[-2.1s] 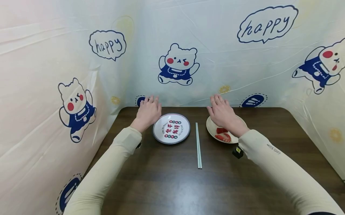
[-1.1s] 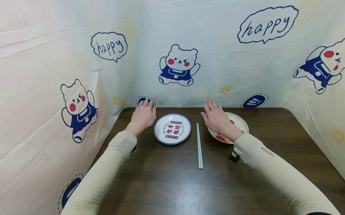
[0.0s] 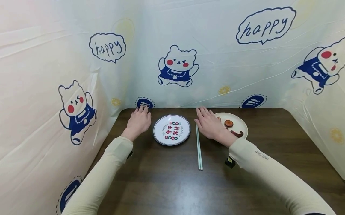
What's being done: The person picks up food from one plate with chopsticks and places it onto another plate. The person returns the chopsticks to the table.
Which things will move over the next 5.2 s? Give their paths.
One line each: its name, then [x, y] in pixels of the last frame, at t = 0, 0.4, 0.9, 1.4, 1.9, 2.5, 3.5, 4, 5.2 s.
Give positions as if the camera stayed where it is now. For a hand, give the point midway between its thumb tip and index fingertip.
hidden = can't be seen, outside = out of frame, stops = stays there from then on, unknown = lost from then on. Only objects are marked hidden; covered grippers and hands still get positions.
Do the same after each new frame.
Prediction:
pair of pale green chopsticks: [199, 147] [199, 147] [199, 147] [199, 147] [199, 147] [199, 147] [198, 147] [198, 148] [194, 153]
left hand: [143, 110] [143, 113] [144, 117] [145, 126] [149, 129] stops
right hand: [191, 115] [189, 120] [188, 127] [191, 139] [194, 149] [196, 154] [195, 155] [194, 157] [186, 161]

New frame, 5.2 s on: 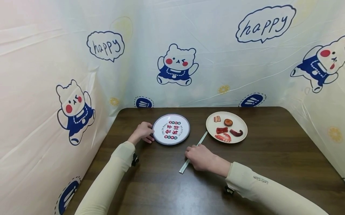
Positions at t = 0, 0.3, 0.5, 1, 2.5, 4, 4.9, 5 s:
pair of pale green chopsticks: [194, 152] [194, 153] [193, 154] [192, 154] [192, 155] [192, 155] [194, 159] [193, 159]
right hand: [185, 160] [184, 161] [183, 161] [181, 162] [179, 162] [177, 161] [178, 167] [177, 167]

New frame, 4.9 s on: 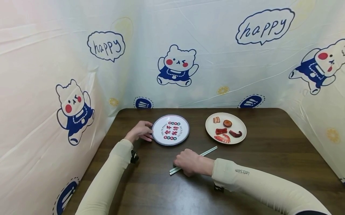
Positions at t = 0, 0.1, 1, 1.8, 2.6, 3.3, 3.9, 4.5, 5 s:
pair of pale green chopsticks: [194, 160] [193, 159] [192, 160] [186, 151] [195, 135] [203, 135] [202, 134] [207, 135] [207, 136]
right hand: [177, 168] [177, 167] [173, 167] [173, 154] [187, 134] [191, 133] [193, 131] [197, 134] [197, 132]

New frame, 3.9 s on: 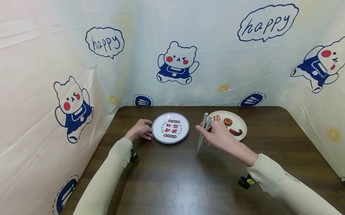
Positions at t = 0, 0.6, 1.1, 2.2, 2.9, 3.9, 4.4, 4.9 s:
pair of pale green chopsticks: [203, 133] [207, 134] [207, 134] [209, 136] [210, 134] [220, 122] [225, 120] [229, 119]
right hand: [193, 130] [197, 133] [197, 131] [197, 134] [198, 131] [213, 115] [218, 112] [225, 111]

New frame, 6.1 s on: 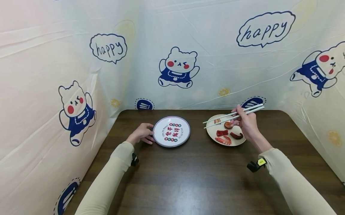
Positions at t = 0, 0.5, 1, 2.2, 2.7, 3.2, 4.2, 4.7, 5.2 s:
pair of pale green chopsticks: [234, 116] [239, 113] [244, 112] [254, 115] [255, 117] [256, 115] [264, 117] [264, 124] [264, 125]
right hand: [231, 109] [236, 107] [243, 105] [253, 108] [253, 110] [255, 109] [262, 111] [260, 117] [261, 119]

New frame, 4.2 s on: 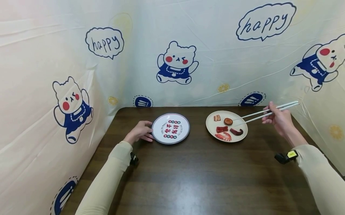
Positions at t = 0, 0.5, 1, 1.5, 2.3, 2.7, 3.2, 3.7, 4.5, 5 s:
pair of pale green chopsticks: [265, 113] [264, 119] [264, 121] [264, 121] [261, 121] [261, 120] [260, 120] [259, 118] [253, 110] [247, 107]
dark red curled octopus tentacle: [237, 133] [237, 133] [237, 133] [236, 132] [234, 130] [234, 130] [233, 130] [233, 126] [229, 122] [225, 120]
right hand: [263, 106] [261, 113] [261, 115] [260, 115] [257, 114] [256, 114] [257, 114] [258, 111] [250, 104] [245, 101]

